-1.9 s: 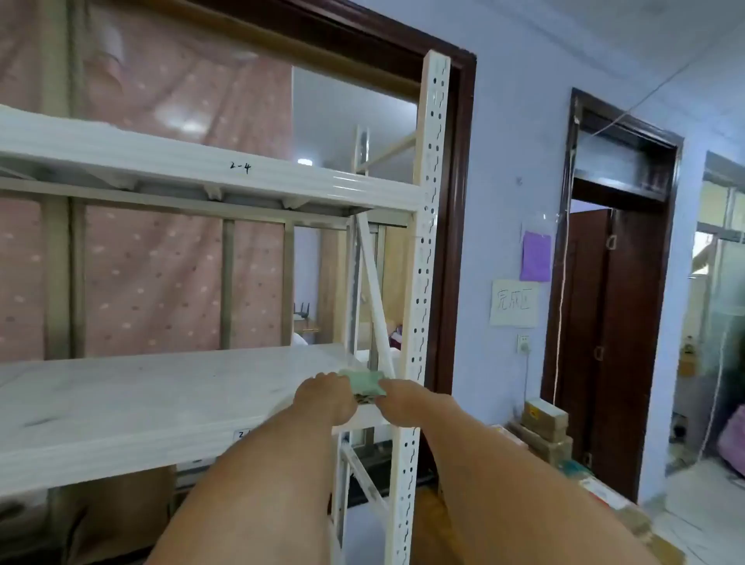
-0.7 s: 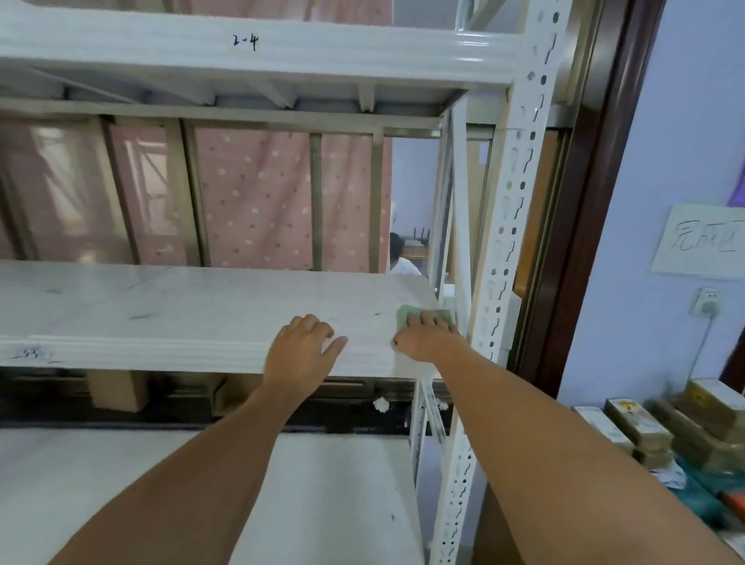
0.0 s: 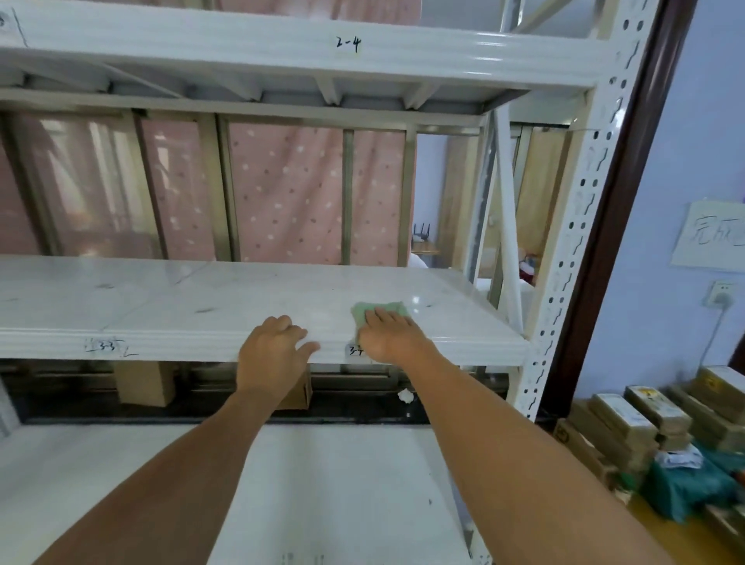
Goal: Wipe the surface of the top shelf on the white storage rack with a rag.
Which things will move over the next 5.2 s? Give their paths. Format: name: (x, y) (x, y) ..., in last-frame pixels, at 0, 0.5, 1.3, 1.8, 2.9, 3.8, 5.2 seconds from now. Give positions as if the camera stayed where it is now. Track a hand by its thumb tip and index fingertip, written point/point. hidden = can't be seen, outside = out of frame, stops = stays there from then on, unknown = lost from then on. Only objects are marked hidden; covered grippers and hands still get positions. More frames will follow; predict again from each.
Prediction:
green rag: (380, 315) (467, 315) (376, 306) (446, 301) (384, 307) (361, 279) (319, 297)
left hand: (310, 351)/(299, 345) (308, 348)/(297, 344) (312, 340)/(299, 337) (355, 348)/(333, 333) (370, 344)/(351, 342) (372, 337)/(349, 337) (255, 336)/(247, 337)
right hand: (368, 331)/(372, 308) (450, 326)/(466, 313) (375, 311)/(372, 298) (441, 304)/(441, 303) (387, 312)/(381, 298) (363, 284)/(353, 276) (326, 303)/(310, 292)

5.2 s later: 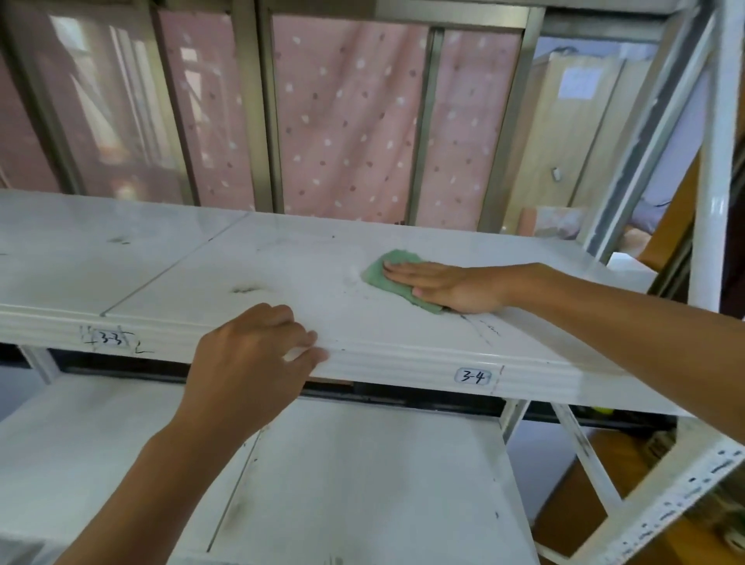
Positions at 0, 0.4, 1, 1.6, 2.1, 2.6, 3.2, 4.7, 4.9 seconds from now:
green rag: (403, 278) (424, 241) (319, 254) (348, 233) (300, 255) (233, 287) (151, 268) (173, 307) (174, 284)
left hand: (321, 346)/(307, 344) (322, 345)/(309, 347) (321, 347)/(308, 351) (321, 347)/(302, 357) (319, 345)/(303, 354) (316, 344)/(297, 358) (190, 362)/(194, 378) (129, 336)/(127, 336) (127, 335)/(128, 335)
right hand: (413, 289)/(388, 269) (424, 246)/(413, 233) (331, 265)/(316, 254) (361, 240)/(334, 227) unknown

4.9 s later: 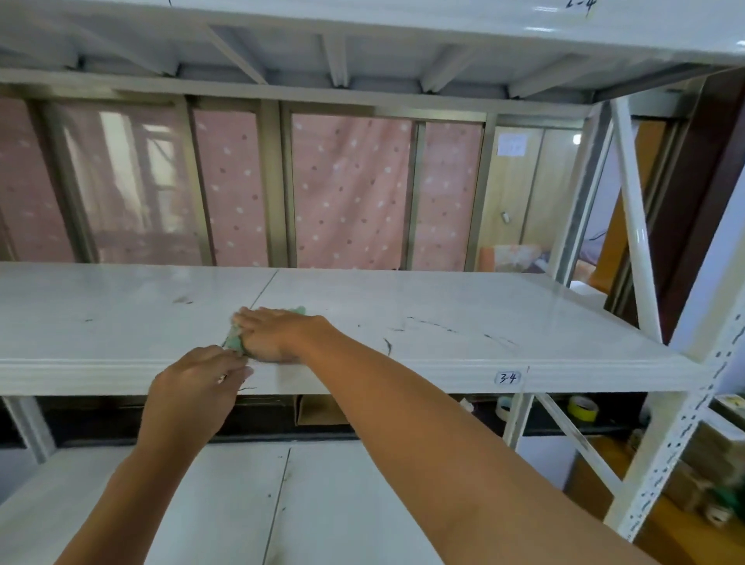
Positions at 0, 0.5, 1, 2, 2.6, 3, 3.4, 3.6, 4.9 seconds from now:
green rag: (256, 332) (354, 322) (253, 313) (333, 310) (304, 278) (341, 297) (342, 308) (345, 299) (403, 306)
left hand: (240, 374)/(237, 374) (308, 376)/(292, 363) (278, 364)/(246, 369) (284, 355)/(243, 364) (338, 331)/(327, 339) (335, 332)/(322, 345) (330, 325)/(316, 343) (331, 323)/(318, 340) (371, 318)/(357, 337)
right hand: (247, 342)/(244, 323) (341, 320)/(349, 300) (235, 321)/(240, 299) (309, 306)/(339, 286) (296, 270)/(316, 262) (325, 292)/(357, 277) (342, 304)/(342, 290) (350, 296)/(352, 285) (398, 293)/(386, 286)

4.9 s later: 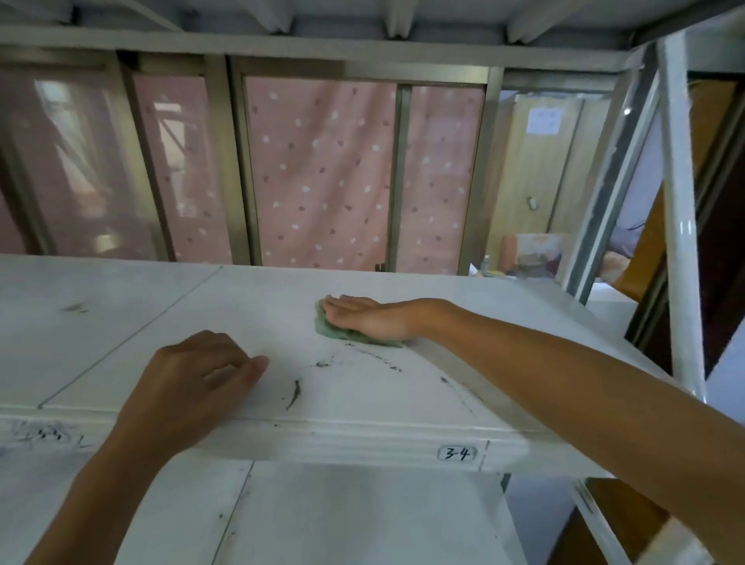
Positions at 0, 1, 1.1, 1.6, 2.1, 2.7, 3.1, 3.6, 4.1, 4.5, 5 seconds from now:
green rag: (346, 325) (481, 348) (514, 352) (589, 366) (545, 376) (552, 373) (409, 364) (333, 343) (252, 383) (237, 429) (329, 534)
left hand: (260, 358)/(248, 379) (247, 351)/(249, 374) (261, 360)/(252, 380) (264, 356)/(244, 386) (224, 328)/(249, 383) (231, 329)/(254, 385) (219, 323)/(252, 379) (196, 313)/(246, 374) (181, 304)/(242, 365) (161, 303)/(230, 366) (195, 313)/(238, 377)
right hand: (333, 310)/(331, 297) (486, 344)/(478, 324) (521, 350)/(515, 329) (574, 348)/(590, 348) (518, 359)/(551, 347) (519, 354)/(564, 348) (375, 356)/(439, 340) (294, 337)/(350, 320) (246, 383)/(263, 369) (253, 440)/(241, 390) (331, 536)/(314, 486)

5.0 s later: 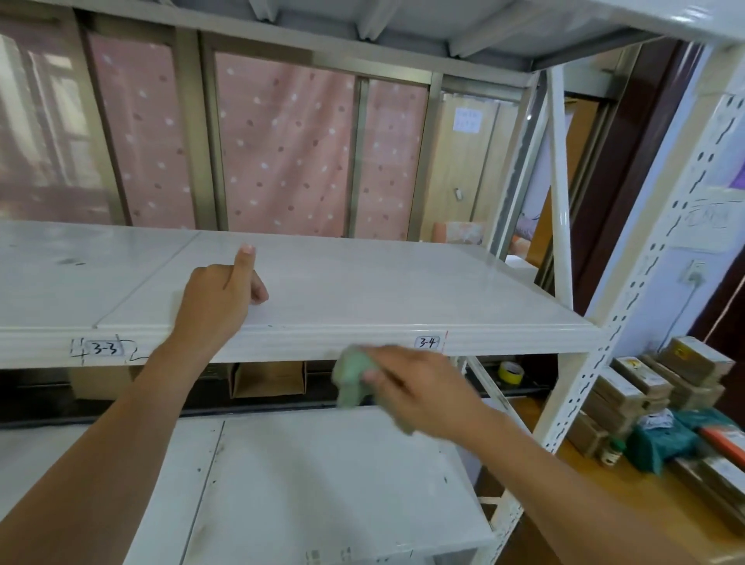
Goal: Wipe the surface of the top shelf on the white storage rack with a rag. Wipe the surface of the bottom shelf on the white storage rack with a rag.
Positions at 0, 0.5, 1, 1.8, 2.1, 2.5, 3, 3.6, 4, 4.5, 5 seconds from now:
green rag: (359, 377) (561, 288) (560, 308) (261, 303) (119, 303) (124, 290) (140, 293) outside (130, 268) outside (115, 273)
left hand: (243, 243)/(268, 298) (352, 254)/(345, 294) (382, 260)/(374, 298) (80, 298)/(68, 340) (36, 321)/(42, 339) (11, 331)/(24, 334) outside outside outside outside outside
right hand: (363, 372)/(342, 356) (568, 283)/(567, 285) (560, 299)/(572, 299) (268, 308)/(276, 297) (120, 315)/(136, 293) (126, 284)/(138, 277) (139, 270)/(150, 275) outside (117, 256)/(145, 253) outside/(3, 267) (108, 259)/(127, 265)

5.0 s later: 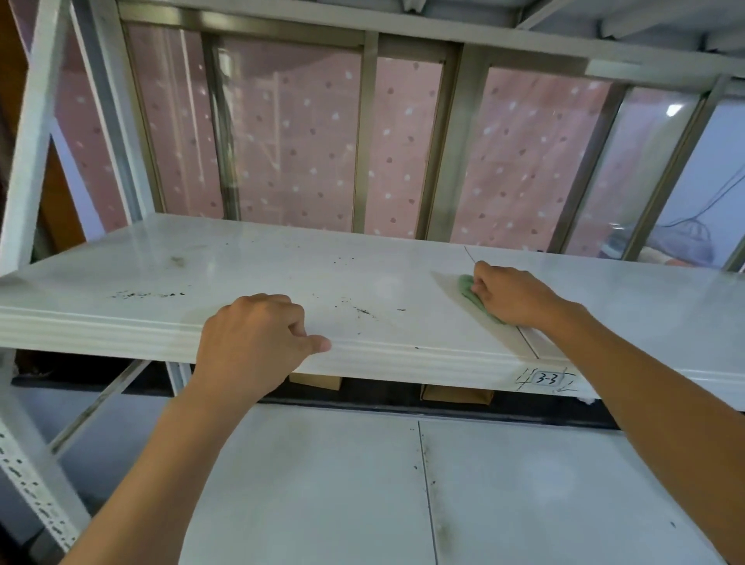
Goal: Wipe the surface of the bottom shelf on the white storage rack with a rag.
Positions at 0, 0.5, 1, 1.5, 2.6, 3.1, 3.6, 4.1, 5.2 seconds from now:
green rag: (475, 295) (420, 325) (404, 308) (467, 285) (387, 248) (370, 252) (312, 277) (357, 239) (28, 270)
left hand: (328, 338)/(287, 350) (328, 341)/(287, 351) (326, 343)/(287, 356) (327, 344)/(285, 353) (326, 340)/(284, 347) (328, 338)/(285, 346) (325, 340)/(279, 348) (328, 338)/(283, 348) outside
right hand: (473, 281)/(485, 288) (418, 307)/(429, 316) (416, 306)/(421, 297) (468, 274)/(481, 272) (383, 240)/(392, 244) (364, 243)/(370, 246) (313, 273)/(317, 275) (358, 235)/(364, 239) (4, 241)/(18, 219)

